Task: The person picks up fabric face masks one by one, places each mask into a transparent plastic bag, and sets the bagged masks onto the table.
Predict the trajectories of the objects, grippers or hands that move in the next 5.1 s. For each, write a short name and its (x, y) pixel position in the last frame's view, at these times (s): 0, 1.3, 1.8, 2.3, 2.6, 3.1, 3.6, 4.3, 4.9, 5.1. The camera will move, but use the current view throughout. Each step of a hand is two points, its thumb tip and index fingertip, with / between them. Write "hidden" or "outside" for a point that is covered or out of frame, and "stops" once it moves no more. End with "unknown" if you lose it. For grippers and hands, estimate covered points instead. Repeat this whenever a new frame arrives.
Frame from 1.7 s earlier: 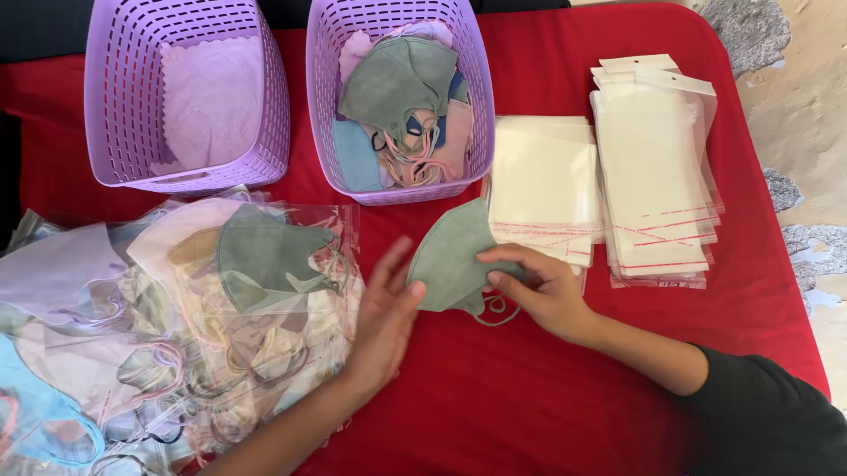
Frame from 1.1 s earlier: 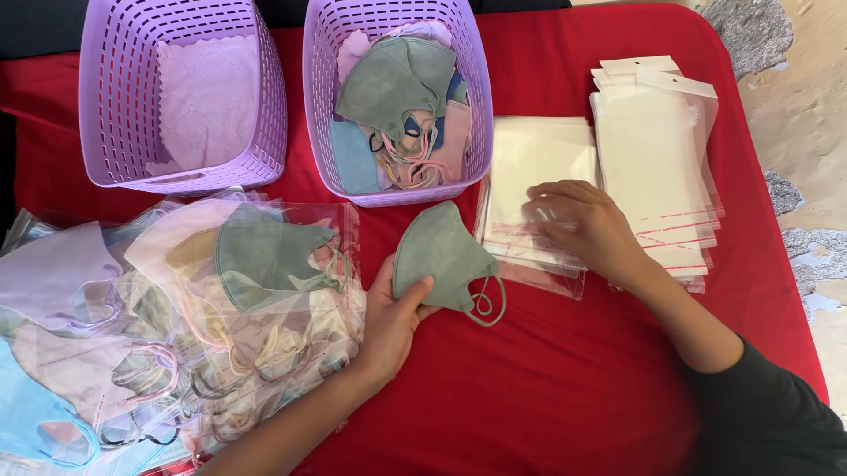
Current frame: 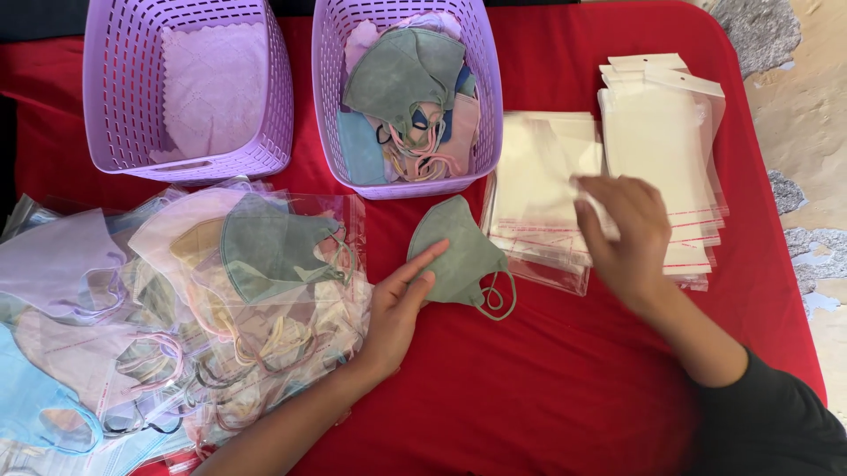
green fabric face mask: (454, 253) (484, 249) (531, 227) (483, 267) (473, 250) (494, 241) (463, 250) (447, 268) stops
clear plastic bag: (549, 178) (418, 252) (404, 245) (423, 248) (409, 249) (456, 238) (462, 244) (456, 268) stops
left hand: (428, 274)/(441, 240) (428, 267)/(430, 250) (405, 260)/(409, 247) (451, 285)/(452, 259) (444, 275)/(443, 247) (437, 283)/(446, 267) (420, 257)/(413, 216) (445, 289)/(445, 253) (426, 273)/(420, 235) (431, 271)/(424, 241)
right hand: (576, 201)/(575, 185) (507, 258)/(509, 242) (551, 239)/(564, 226) (505, 258)/(496, 257) (508, 258)/(504, 243) (531, 225)/(529, 211) (484, 243)/(482, 216) (479, 265)/(478, 248) (479, 257)/(481, 249) (481, 271)/(479, 260)

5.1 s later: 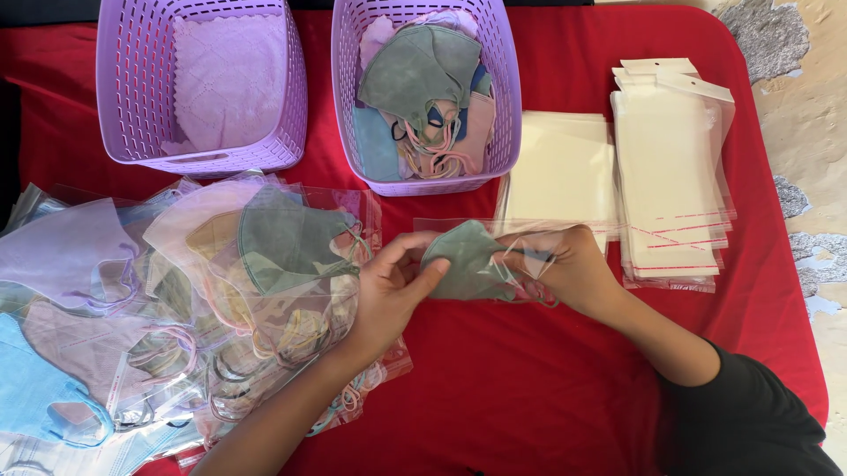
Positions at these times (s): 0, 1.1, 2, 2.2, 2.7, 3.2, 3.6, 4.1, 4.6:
green fabric face mask: (466, 262) (435, 267) (446, 292) (448, 291) (396, 281) (397, 287) (363, 293) (363, 307) (363, 307)
clear plastic bag: (479, 260) (446, 262) (445, 291) (447, 290) (405, 276) (409, 284) (372, 289) (374, 296) (374, 296)
left hand: (449, 263)/(443, 232) (411, 261)/(398, 220) (466, 348)/(469, 262) (466, 346)/(466, 264) (414, 333)/(423, 258) (450, 350)/(457, 265) (396, 340)/(411, 272) (403, 82)/(420, 69) (399, 77)/(384, 51)
right hand: (498, 264)/(496, 253) (492, 289)/(490, 240) (486, 336)/(474, 297) (473, 328)/(465, 264) (478, 320)/(467, 266) (482, 309)/(473, 256) (480, 311)/(469, 259) (474, 321)/(464, 264) (476, 323)/(466, 265)

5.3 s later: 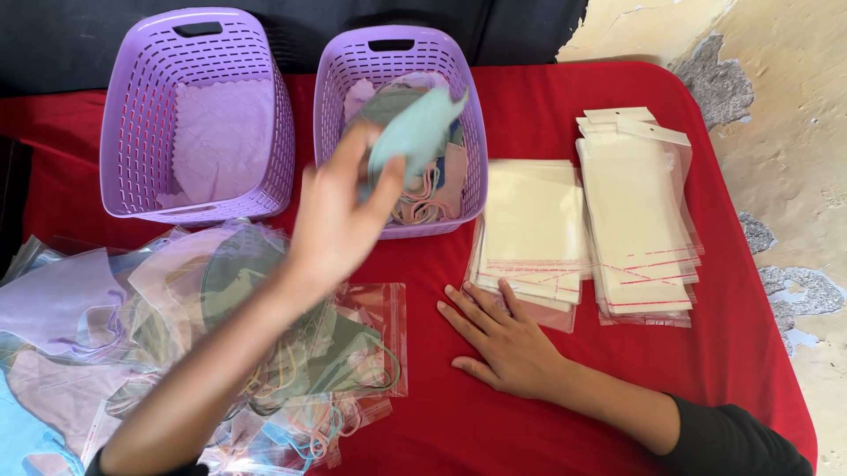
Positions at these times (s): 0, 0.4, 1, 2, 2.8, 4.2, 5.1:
green fabric face mask: (414, 136) (413, 340) (416, 326) (413, 319) (444, 287) (460, 378) (523, 253)
clear plastic bag: (532, 223) (532, 223) (521, 226) (402, 296) (387, 309) (437, 417) (440, 372)
left hand: (395, 161)/(392, 167) (394, 341)/(403, 325) (396, 342)/(408, 316) (394, 335)/(411, 319) (372, 328)/(384, 295) (425, 387)/(440, 413) (425, 364)/(431, 331)
right hand: (451, 363)/(439, 305) (454, 365)/(453, 315) (520, 256)/(515, 248) (490, 325)/(490, 268) (484, 307)/(472, 293) (494, 308)/(471, 374) (551, 282)/(580, 238)

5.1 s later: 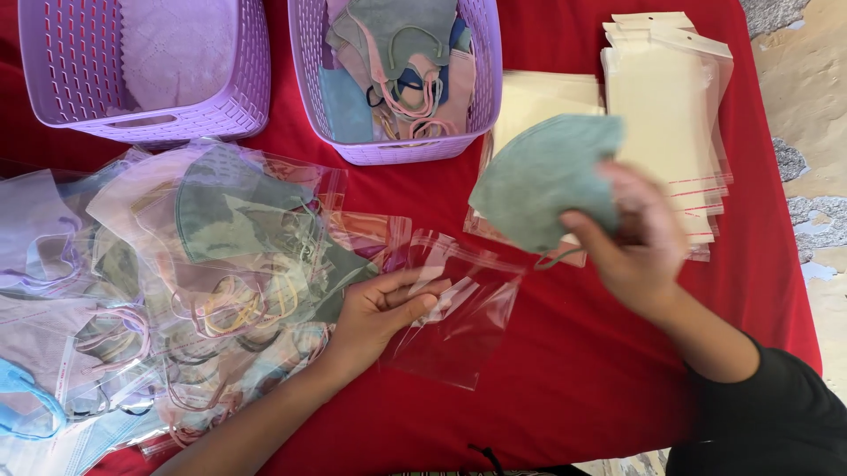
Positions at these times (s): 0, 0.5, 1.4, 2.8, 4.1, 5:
green fabric face mask: (549, 178) (521, 242) (502, 266) (448, 218) (449, 218) (439, 214)
clear plastic bag: (453, 311) (458, 316) (475, 278) (463, 212) (462, 217) (461, 207)
left hand: (433, 303)/(439, 269) (451, 297)/(461, 253) (461, 261)/(478, 211) (431, 232)/(434, 188) (424, 214)/(416, 196) (415, 208)/(409, 170)
right hand: (577, 214)/(618, 161) (555, 252)/(543, 222) (526, 252)/(528, 236) (480, 215)/(477, 193) (456, 228)/(471, 242) (463, 231)/(463, 231)

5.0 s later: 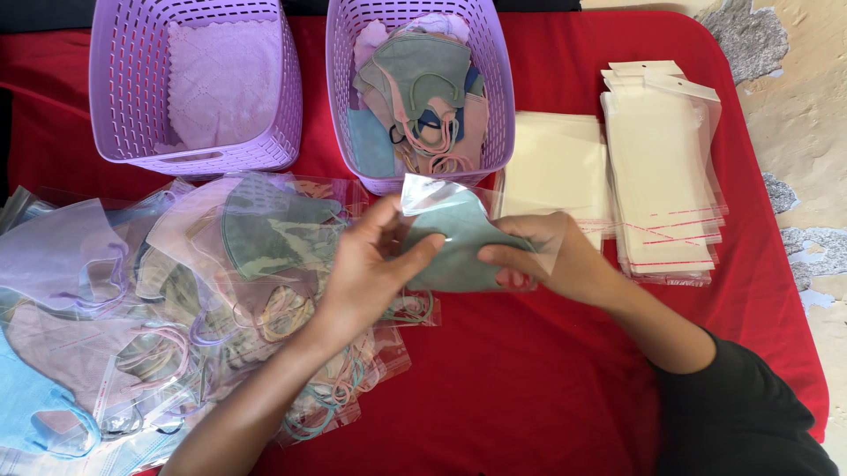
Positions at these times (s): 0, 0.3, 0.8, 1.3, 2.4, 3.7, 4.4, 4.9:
green fabric face mask: (457, 242) (369, 235) (292, 236) (289, 228) (301, 248) stops
clear plastic bag: (476, 235) (385, 231) (303, 234) (303, 229) (313, 253) stops
green fabric face mask: (422, 70) (422, 70) (422, 70) (422, 70) (429, 89) (498, 317) (479, 285) (495, 315)
clear plastic bag: (556, 172) (556, 172) (556, 172) (556, 172) (556, 172) (557, 191) (575, 193) (469, 269)
left hand: (441, 238)/(436, 203) (357, 223)/(353, 183) (292, 241)/(280, 211) (373, 275)/(374, 243) (430, 78)/(427, 50) (491, 290)/(514, 282) (433, 229)/(480, 243) (482, 292)/(505, 270)
right hand: (483, 258)/(483, 258) (521, 233)/(500, 214) (489, 261)/(482, 230) (467, 312)/(458, 259) (468, 307)/(458, 255) (549, 205)/(545, 204) (575, 265)/(580, 264) (515, 300)/(506, 307)

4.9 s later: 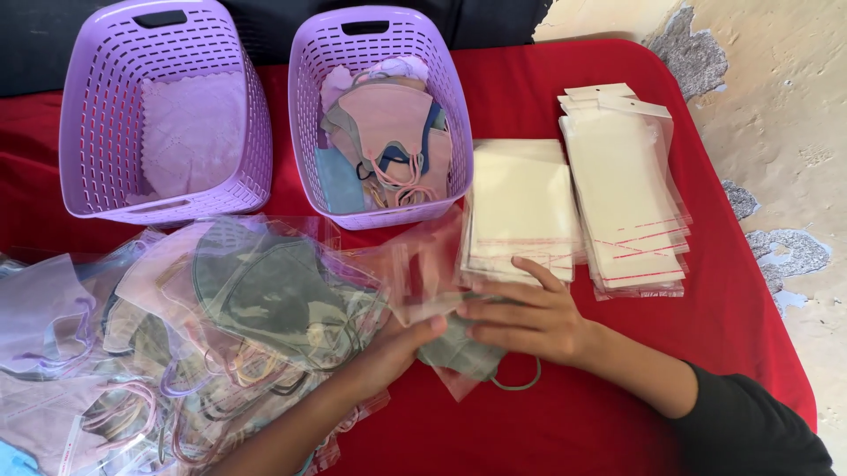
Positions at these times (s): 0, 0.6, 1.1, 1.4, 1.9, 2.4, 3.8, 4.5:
green fabric face mask: (463, 341) (446, 284) (529, 218) (553, 227) (478, 259) (459, 292) (480, 260) (456, 276)
clear plastic bag: (430, 297) (397, 267) (394, 251) (389, 249) (401, 268) (426, 285) (358, 287) (377, 285)
left hand: (445, 319)/(470, 295) (412, 279)/(434, 256) (386, 267)/(399, 233) (382, 270)/(398, 231) (408, 284)/(417, 239) (451, 338)/(447, 302) (375, 252)/(410, 227) (421, 287)/(418, 238)
right hand: (478, 325)/(470, 332) (474, 289)/(471, 282) (563, 228)/(569, 212) (589, 244)/(602, 235) (511, 263)/(511, 247) (484, 277)/(477, 272) (495, 247)/(492, 221) (445, 256)/(454, 258)

